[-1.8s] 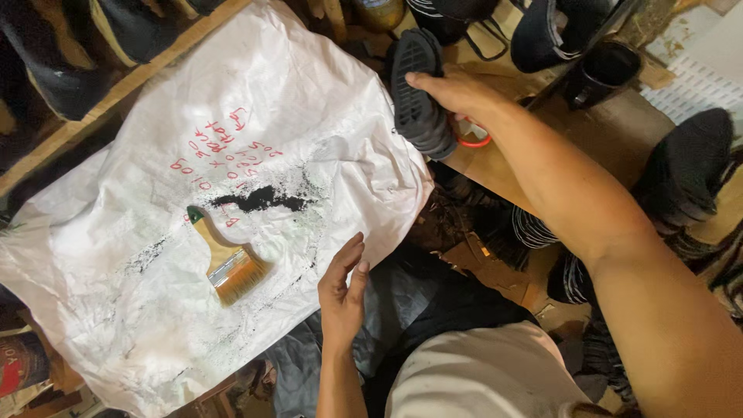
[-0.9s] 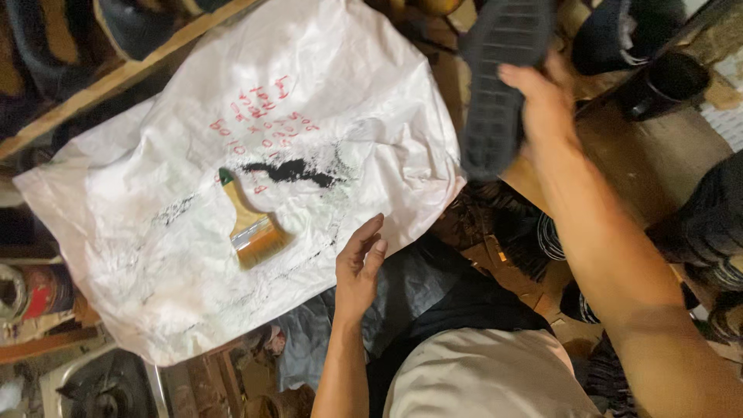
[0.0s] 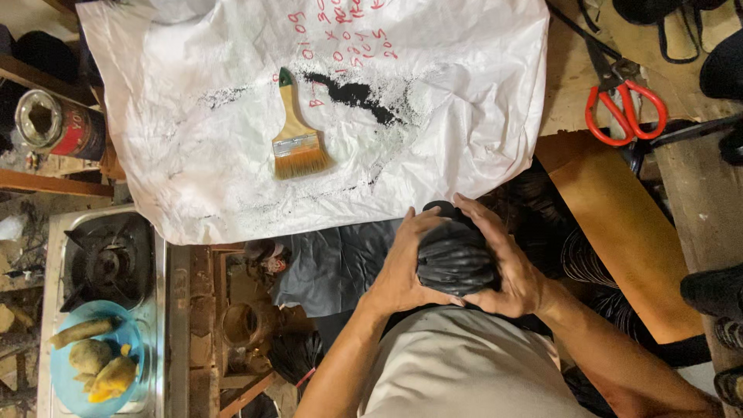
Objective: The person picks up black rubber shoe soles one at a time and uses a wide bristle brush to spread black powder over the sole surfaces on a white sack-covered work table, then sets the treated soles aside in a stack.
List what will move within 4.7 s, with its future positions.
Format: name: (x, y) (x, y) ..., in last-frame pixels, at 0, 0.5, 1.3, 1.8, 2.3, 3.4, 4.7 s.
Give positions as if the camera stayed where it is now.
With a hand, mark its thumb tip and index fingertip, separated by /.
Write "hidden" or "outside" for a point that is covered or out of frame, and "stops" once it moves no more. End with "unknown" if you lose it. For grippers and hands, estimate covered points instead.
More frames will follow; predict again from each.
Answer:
stack of black rubber soles: (455, 253) (403, 234) (476, 187) (437, 182) (587, 279) outside outside
left hand: (460, 300)/(442, 228) (404, 252)/(396, 208) (462, 185)/(427, 159) (438, 216)/(419, 192) (582, 280)/(564, 252) (495, 299)/(510, 271) (503, 295)/(517, 270)
right hand: (465, 294)/(467, 215) (418, 291)/(422, 211) (492, 181)/(503, 144) (478, 260)/(447, 175) (600, 335)/(605, 249) outside outside

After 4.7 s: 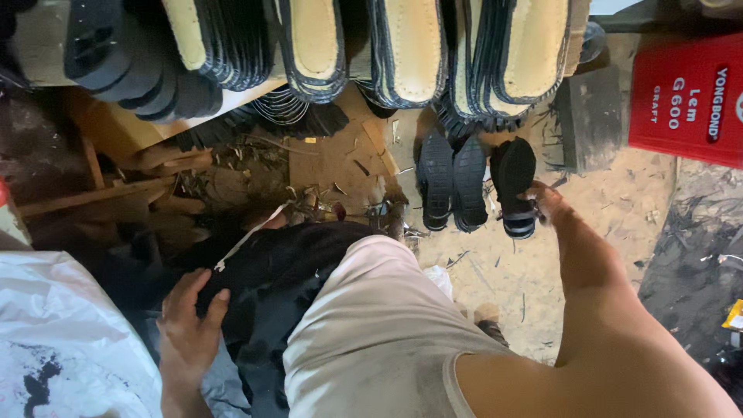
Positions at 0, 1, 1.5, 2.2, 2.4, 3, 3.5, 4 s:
stack of black rubber soles: (515, 186) (497, 181) (500, 180) hidden hidden hidden hidden hidden
wide wooden brush with green tip: outside outside outside outside outside (48, 417) (82, 322) (89, 233)
fanned bundle of black soles: (289, 366) (289, 366) (289, 366) (289, 366) (289, 366) (289, 366) (333, 310) (336, 283)
left hand: (224, 292)/(204, 271) (221, 288)/(202, 268) (231, 283)/(212, 262) (179, 383)/(167, 365) (158, 401)/(156, 373) (206, 401)/(192, 384) (342, 332)/(350, 346) (338, 305)/(340, 310)
right hand: (513, 190)/(505, 176) (491, 175)/(501, 180) (487, 181)/(497, 183) (289, 151)/(291, 137) (102, 267)/(102, 253) (88, 405)/(38, 392) (94, 309)/(92, 298) (124, 234)/(116, 224)

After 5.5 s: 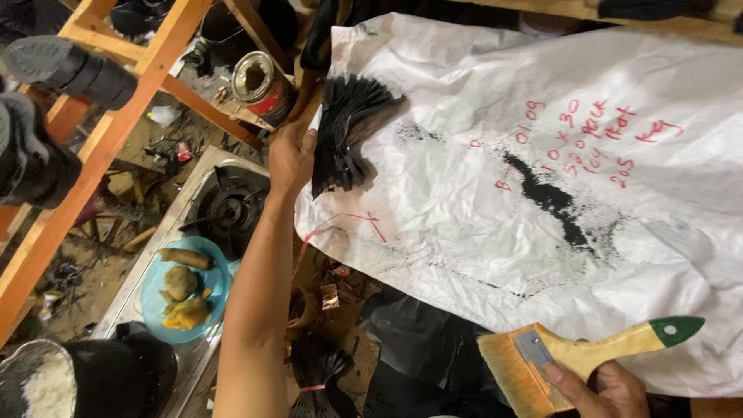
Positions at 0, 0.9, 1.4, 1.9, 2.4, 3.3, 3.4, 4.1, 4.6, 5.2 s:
wide wooden brush with green tip: (569, 358) (527, 359) (536, 369) (574, 313) (463, 258) (491, 175) (511, 156) (467, 231) (458, 243) (512, 144)
black rubber shoe sole: hidden (322, 142) (307, 128) (449, 195) (474, 208) (471, 217) (472, 215) (490, 197) (489, 194) (478, 206)
left hand: (315, 129)/(304, 118) (333, 99)/(326, 84) (320, 99)/(302, 86) (382, 208)/(379, 203) (418, 260)/(414, 238) (426, 262)/(417, 242) (426, 262)/(417, 241) (434, 253)/(425, 233) (436, 254)/(426, 235) (432, 256)/(428, 240)
right hand: (554, 373)/(555, 349) (516, 370)/(518, 362) (522, 378)/(520, 367) (560, 314)/(556, 296) (462, 259)/(455, 247) (489, 188)/(500, 177) (494, 176)/(511, 169) (471, 236)/(474, 219) (469, 243)/(473, 231) (490, 159)/(514, 159)

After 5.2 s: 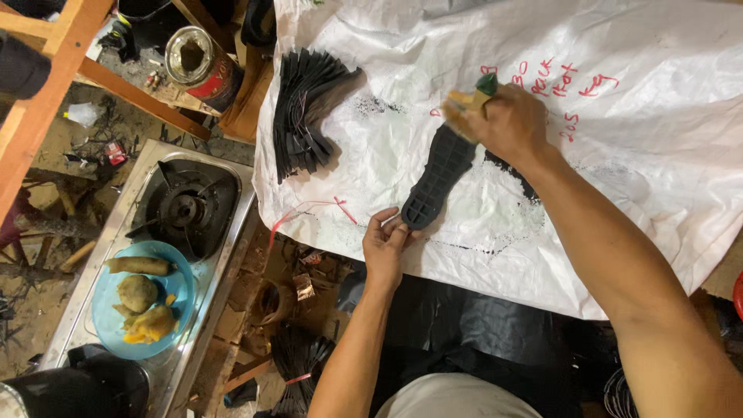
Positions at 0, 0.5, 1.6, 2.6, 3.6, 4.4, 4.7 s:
wide wooden brush with green tip: (468, 104) (493, 108) (436, 139) (430, 169) (475, 146) (411, 179) (446, 112)
black rubber shoe sole: (441, 172) (440, 180) (414, 185) (426, 172) (430, 164) (417, 165) (415, 184)
left hand: (403, 226)/(397, 212) (403, 240)/(398, 210) (396, 224)/(393, 209) (402, 226)/(395, 207) (423, 225)/(402, 193) (388, 224)/(392, 204) (384, 224)/(388, 205)
right hand: (449, 122)/(470, 121) (476, 119)/(486, 108) (431, 144)/(449, 140) (432, 168)/(446, 161) (461, 158)/(470, 149) (409, 187)/(408, 172) (438, 120)/(449, 116)

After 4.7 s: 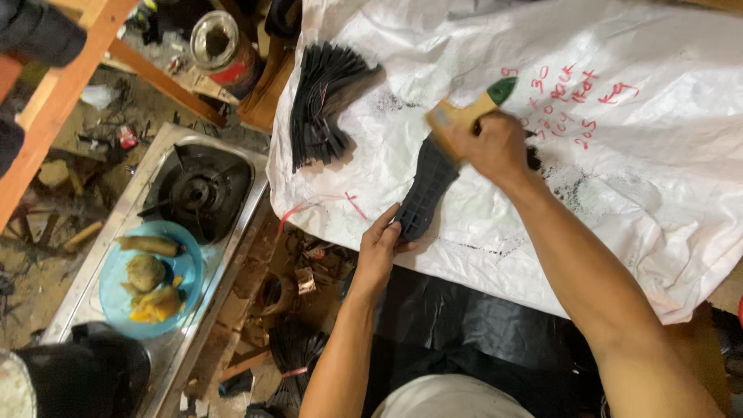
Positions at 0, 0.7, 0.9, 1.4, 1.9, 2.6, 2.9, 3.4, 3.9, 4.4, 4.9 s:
wide wooden brush with green tip: (464, 116) (429, 235) (438, 238) (435, 254) (438, 233) (468, 225) (477, 234) (466, 223) (466, 237) (480, 240) (532, 197)
black rubber shoe sole: (428, 186) (537, 268) (738, 299) (742, 272) outside stops
black rubber shoe sole: hidden hidden hidden hidden hidden hidden hidden hidden (298, 111) (270, 107) (427, 159)
left hand: (395, 224)/(399, 206) (501, 301)/(497, 236) (687, 324)/(687, 254) (707, 321)/(691, 281) (552, 255)/(565, 227) (298, 63)/(292, 59) (317, 59)/(310, 40) (303, 52)/(290, 41) (309, 55)/(308, 48) (278, 50)/(262, 38) (370, 181)/(366, 173)
right hand: (456, 124)/(467, 120) (449, 234)/(454, 238) (432, 250)/(442, 257) (431, 261)/(430, 253) (441, 229)/(442, 221) (459, 228)/(456, 227) (467, 235)/(462, 231) (455, 229)/(454, 231) (455, 238)/(450, 234) (471, 243)/(467, 238) (517, 199)/(517, 199)

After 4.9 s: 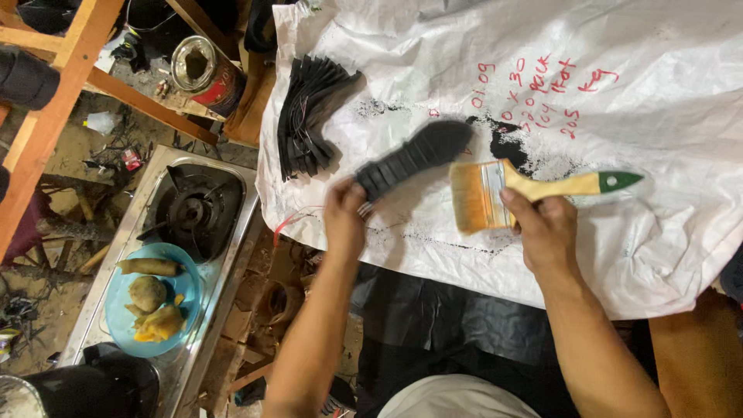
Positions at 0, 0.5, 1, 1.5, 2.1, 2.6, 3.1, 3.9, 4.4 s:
wide wooden brush with green tip: (520, 189) (447, 152) (448, 125) (443, 177) (415, 205) (472, 105) (517, 99) (421, 148) (452, 110)
black rubber shoe sole: (412, 159) (420, 186) (426, 189) (436, 169) (438, 164) (431, 179) (436, 160) (417, 176) (422, 176)
left hand: (356, 186)/(352, 178) (386, 232)/(380, 218) (391, 234)/(385, 219) (400, 226)/(390, 209) (401, 230)/(388, 217) (395, 231)/(387, 217) (389, 209)/(386, 195) (394, 218)/(391, 209) (394, 225)/(389, 213)
right hand: (505, 194)/(506, 193) (426, 169)/(433, 157) (445, 130)/(463, 126) (435, 194)/(443, 188) (417, 215)/(421, 199) (455, 124)/(472, 120) (498, 110)/(505, 102) (409, 166)/(423, 163) (446, 116)/(462, 113)

